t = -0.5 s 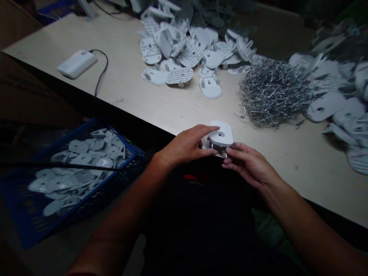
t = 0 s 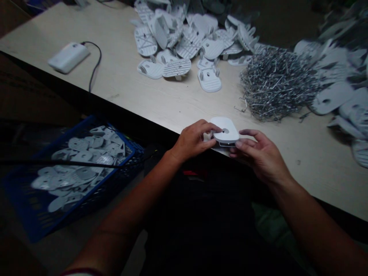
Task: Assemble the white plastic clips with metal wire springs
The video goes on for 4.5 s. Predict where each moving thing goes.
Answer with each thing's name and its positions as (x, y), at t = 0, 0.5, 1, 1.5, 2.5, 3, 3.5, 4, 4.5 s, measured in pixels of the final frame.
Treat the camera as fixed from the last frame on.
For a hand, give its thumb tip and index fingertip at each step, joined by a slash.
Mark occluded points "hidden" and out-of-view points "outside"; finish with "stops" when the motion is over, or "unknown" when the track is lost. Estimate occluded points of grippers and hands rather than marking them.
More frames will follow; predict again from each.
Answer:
assembled white plastic clip: (224, 133) (227, 130) (222, 141) (181, 148) (50, 153) hidden hidden hidden hidden
left hand: (214, 140)/(221, 131) (215, 138)/(221, 131) (210, 157)/(205, 139) (177, 164)/(184, 146) (58, 169)/(98, 141) (158, 156)/(175, 149) (161, 169)/(172, 164) (170, 171)/(180, 167) (181, 167)/(189, 164)
right hand: (236, 144)/(241, 134) (233, 136)/(233, 128) (233, 146)/(234, 135) (201, 160)/(202, 132) (207, 146)/(207, 136) (215, 137)/(217, 129) (211, 98)/(214, 81) (189, 84)/(179, 66) (188, 78)/(185, 81)

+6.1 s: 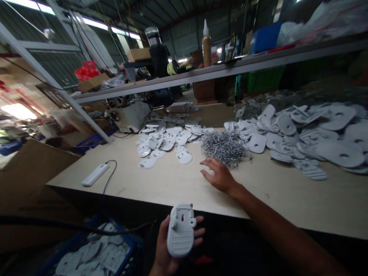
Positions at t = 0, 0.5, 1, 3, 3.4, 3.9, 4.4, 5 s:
ribbed white clip half with keyhole: (181, 230) (176, 249) (181, 266) (181, 250) (178, 234) (175, 231) (168, 240) (168, 247)
white clip half with round hole: hidden hidden hidden hidden (200, 227) (198, 224) (189, 231) (188, 238)
tangled pile of metal wire springs: (224, 148) (217, 151) (200, 149) stops
left hand: (171, 215)/(190, 207) (169, 236)/(182, 219) (174, 248)/(190, 227) (178, 231)/(192, 208) (176, 219)/(184, 202) (177, 220)/(182, 202) (164, 218)/(175, 212) (167, 226)/(179, 216)
right hand: (203, 171)/(200, 164) (214, 153)/(219, 145) (210, 143)/(210, 139) unknown

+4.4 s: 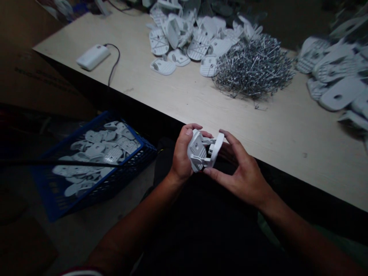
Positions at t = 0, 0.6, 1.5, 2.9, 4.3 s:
ribbed white clip half with keyhole: (197, 150) (198, 156) (189, 147) (198, 168) (190, 109)
white clip half with round hole: (216, 151) (212, 156) (211, 146) (220, 171) (192, 98)
left hand: (189, 128)/(199, 128) (191, 137)/(206, 134) (192, 131)/(197, 121) (190, 153)/(207, 133) (193, 108)/(189, 100)
right hand: (205, 173)/(219, 130) (203, 178)/(217, 134) (204, 158)/(211, 130) (200, 200)/(213, 144) (234, 123)/(228, 121)

